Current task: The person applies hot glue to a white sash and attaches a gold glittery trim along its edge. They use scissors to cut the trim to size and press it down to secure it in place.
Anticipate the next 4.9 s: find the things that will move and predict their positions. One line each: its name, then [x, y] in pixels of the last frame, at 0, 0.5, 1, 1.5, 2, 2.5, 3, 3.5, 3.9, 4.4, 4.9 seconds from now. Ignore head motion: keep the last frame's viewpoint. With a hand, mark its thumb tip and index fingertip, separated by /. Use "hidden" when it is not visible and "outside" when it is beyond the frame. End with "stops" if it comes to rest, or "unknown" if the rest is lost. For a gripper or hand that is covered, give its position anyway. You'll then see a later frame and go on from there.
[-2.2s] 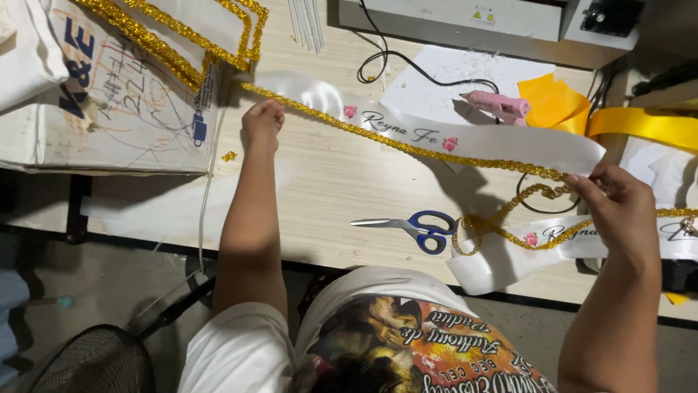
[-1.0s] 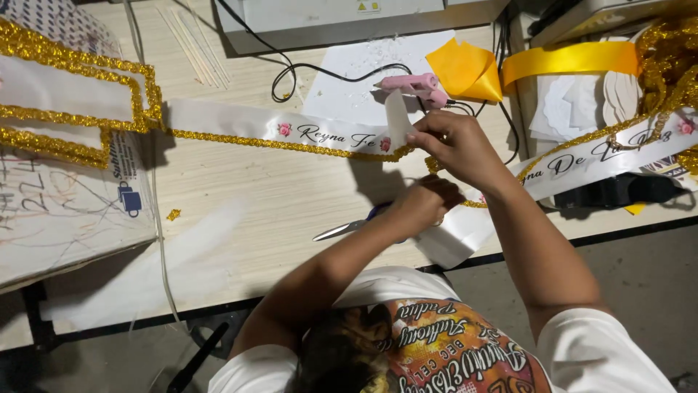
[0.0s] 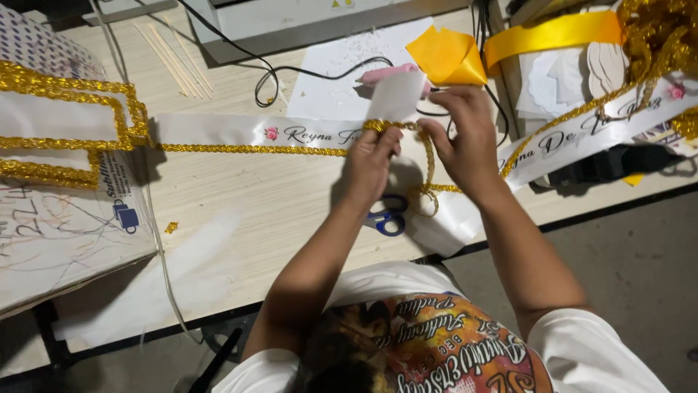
white "Reyna Fe" sash with gold edge: [327, 136] [326, 136] [319, 137] [322, 140] [326, 145] [319, 145] [329, 148] [354, 158] [322, 148] [329, 150] [328, 149]
blue-handled scissors: [377, 217] [374, 212] [440, 218] [412, 196] [419, 137] [375, 160] [448, 144] [447, 144] [460, 148] [451, 132] [435, 85]
loose gold glittery trim: [430, 169] [418, 167] [415, 164] [423, 169] [467, 181] [426, 139] [422, 125] [423, 125] [414, 130] [443, 165] [421, 138]
left hand: [395, 132]/[401, 132] [380, 124]/[381, 121] [375, 122]/[374, 117] [377, 119]/[375, 107] [359, 147]/[368, 145] [361, 169]/[362, 161] [392, 133]/[380, 111] [334, 123]/[349, 139] [386, 156]/[381, 149] [400, 153]/[406, 143] [392, 145]/[417, 166]
right hand: [421, 123]/[430, 110] [389, 220]/[385, 209] [445, 238]/[442, 219] [417, 238]/[398, 206] [406, 139]/[416, 122] [376, 168]/[381, 154] [410, 166]/[417, 155] [411, 162]/[421, 153] [424, 160]/[437, 142] [442, 172]/[429, 148] [416, 124]/[418, 94]

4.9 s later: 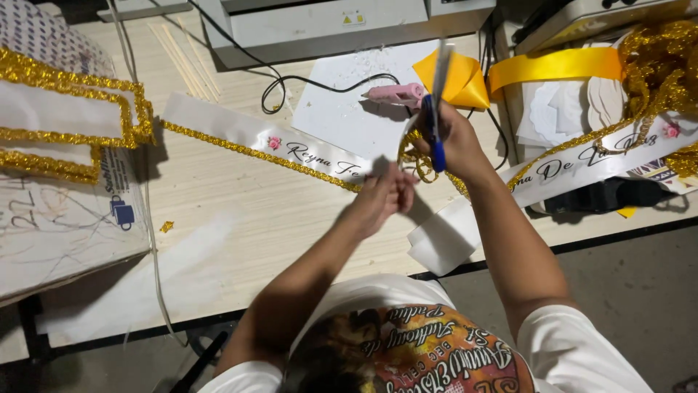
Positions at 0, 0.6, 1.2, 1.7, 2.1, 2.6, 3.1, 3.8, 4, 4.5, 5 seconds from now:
white "Reyna Fe" sash with gold edge: [329, 164] [326, 158] [310, 162] [318, 162] [320, 165] [321, 165] [321, 165] [321, 164] stops
blue-handled scissors: [435, 109] [477, 115] [405, 190] [405, 174] [407, 175] [406, 174] [406, 176] [406, 174] [406, 174] [411, 179] [411, 181]
loose gold glittery trim: [420, 158] [423, 146] [430, 163] [428, 165] [432, 168] [431, 167] [427, 170] [428, 169] [428, 169] [433, 165] [434, 166]
left hand: [391, 163]/[414, 185] [380, 125]/[382, 123] [353, 120]/[357, 114] [363, 124]/[371, 128] [369, 123]/[401, 106] [384, 127]/[399, 114] [388, 129]/[404, 108] [392, 127]/[407, 107] [392, 126]/[408, 111] [403, 137]/[410, 151] [404, 138]/[405, 163]
right hand: [415, 144]/[419, 116] [441, 152]/[457, 128] [412, 235]/[388, 204] [406, 222]/[389, 191] [413, 224]/[390, 194] [412, 224]/[389, 194] [416, 226]/[389, 194] [421, 223]/[391, 201] [418, 218]/[395, 203] [420, 219]/[395, 200] [422, 219]/[392, 196]

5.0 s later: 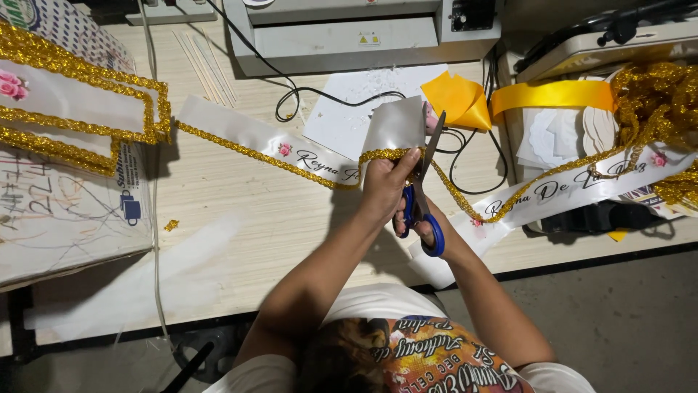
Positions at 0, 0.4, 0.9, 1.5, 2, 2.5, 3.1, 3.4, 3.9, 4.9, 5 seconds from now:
white "Reyna Fe" sash with gold edge: [338, 169] [339, 171] [342, 169] [340, 171] [340, 169] [329, 165] [340, 159] [346, 169] [341, 198] [392, 181] [388, 183]
blue-handled scissors: [419, 192] [447, 182] [446, 201] [443, 216] stops
loose gold glittery trim: [444, 177] [406, 167] stops
left hand: [415, 151]/[414, 175] [418, 159]/[419, 162] [432, 168]/[432, 162] [420, 171]/[421, 168] [415, 164]/[419, 166] [357, 149]/[373, 142] [241, 162]/[259, 147] [208, 148]/[228, 130] [338, 188]/[347, 187] [246, 194]/[244, 188] [244, 191]/[242, 187]
right hand: [430, 228]/[399, 206] [424, 206]/[425, 199] [446, 223]/[460, 206] [443, 164]/[441, 170] [428, 171]/[428, 163] [461, 189]/[461, 184] [535, 192]/[538, 198] [509, 215]/[510, 219] [337, 159]/[314, 127] [529, 145]/[533, 151] [514, 155]/[516, 160]

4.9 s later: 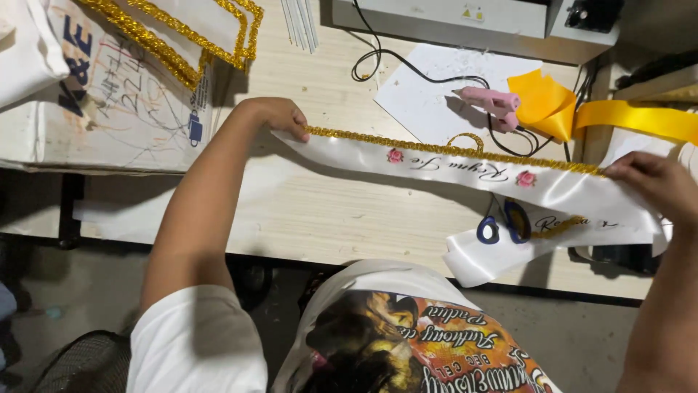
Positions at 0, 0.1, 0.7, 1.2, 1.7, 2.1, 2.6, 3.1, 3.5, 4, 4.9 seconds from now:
white "Reyna Fe" sash with gold edge: [458, 168] [452, 170] [426, 171] [438, 178] [428, 181] [418, 181] [437, 179] [437, 166] [433, 154] [464, 153] [477, 153]
blue-handled scissors: [499, 216] [499, 216] [499, 216] [499, 216] [499, 216] [499, 216] [499, 216] [499, 216] [499, 216] [499, 216] [514, 209]
loose gold glittery trim: [467, 142] [467, 142] [467, 142] [467, 142] [467, 142] [467, 142] [467, 142] [467, 142] [512, 175] [497, 210] [653, 207]
left hand: [306, 142]/[303, 135] [303, 139]/[299, 134] [262, 108]/[273, 103] [438, 183]/[443, 181] [520, 233]/[549, 207] [519, 240]/[545, 217] [544, 243]/[547, 216] [478, 180]/[472, 173] [444, 148]/[437, 155] [493, 136]/[481, 140] [504, 134]/[495, 139]
right hand: [612, 168]/[612, 175] [593, 175]/[591, 180] [543, 181]/[543, 175] [506, 208]/[503, 202] [575, 240]/[581, 225] [575, 234]/[591, 231] [585, 217]/[590, 210] [527, 189]/[524, 182] [469, 169]/[469, 159] [445, 253]/[441, 238] [493, 241]/[514, 210]

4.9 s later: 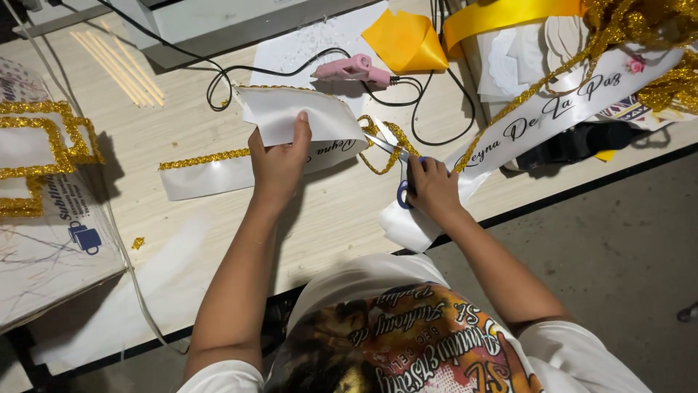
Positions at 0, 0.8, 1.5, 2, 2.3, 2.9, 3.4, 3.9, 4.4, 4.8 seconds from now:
white "Reyna Fe" sash with gold edge: [322, 133] [324, 151] [314, 149] stops
blue-handled scissors: [404, 159] [492, 175] [490, 203] [445, 166] [434, 161] [400, 180] stops
loose gold glittery trim: [382, 151] [382, 151] [427, 165] [418, 163] [403, 166] [345, 189] [293, 208] [244, 217] [267, 187] [300, 170]
left hand: [304, 116]/[307, 121] [374, 105]/[369, 105] [397, 172]/[403, 166] [397, 184]/[395, 177] [393, 185]/[393, 177] [253, 212]/[258, 207] [227, 220]/[223, 221] [224, 234]/[220, 220] [162, 225]/[161, 222] [180, 207]/[182, 202]
right hand: [410, 194]/[413, 156] [513, 198]/[503, 168] [505, 223]/[496, 206] [458, 185]/[458, 173] [445, 174]/[452, 163] [511, 143]/[511, 152] [397, 166]/[398, 146] [285, 200]/[286, 200] [396, 144]/[398, 148] [424, 136]/[428, 139]

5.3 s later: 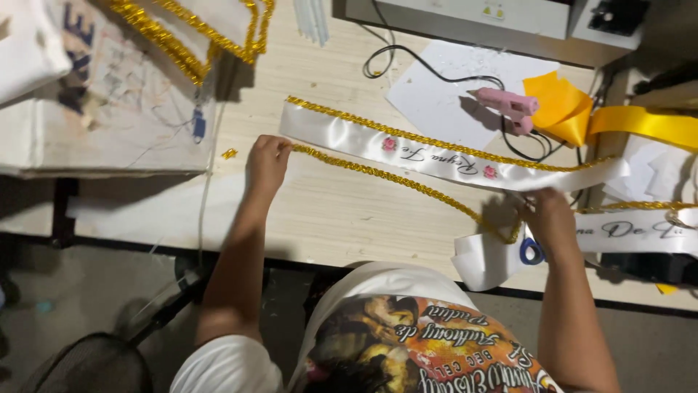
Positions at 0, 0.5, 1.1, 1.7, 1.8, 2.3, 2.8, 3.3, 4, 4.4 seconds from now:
loose gold glittery trim: [398, 180] [407, 190] [413, 182] [379, 174] stops
pink hot glue gun: [508, 106] [502, 104] [539, 88] [338, 114] [320, 121] [296, 128] [293, 127] [298, 128] [318, 130] [333, 133]
left hand: [290, 148]/[285, 143] [299, 177]/[305, 173] [319, 184]/[319, 180] [267, 142]/[262, 146] [265, 130]/[254, 133] [282, 131]/[261, 129] stops
right hand: [516, 205]/[521, 190] [502, 121]/[510, 111] [537, 110]/[543, 103] [349, 128]/[348, 116] [330, 137]/[331, 125] [310, 140]/[312, 127] [306, 140]/[314, 129] [310, 142]/[316, 128] [330, 145]/[339, 133] [344, 148]/[356, 140]

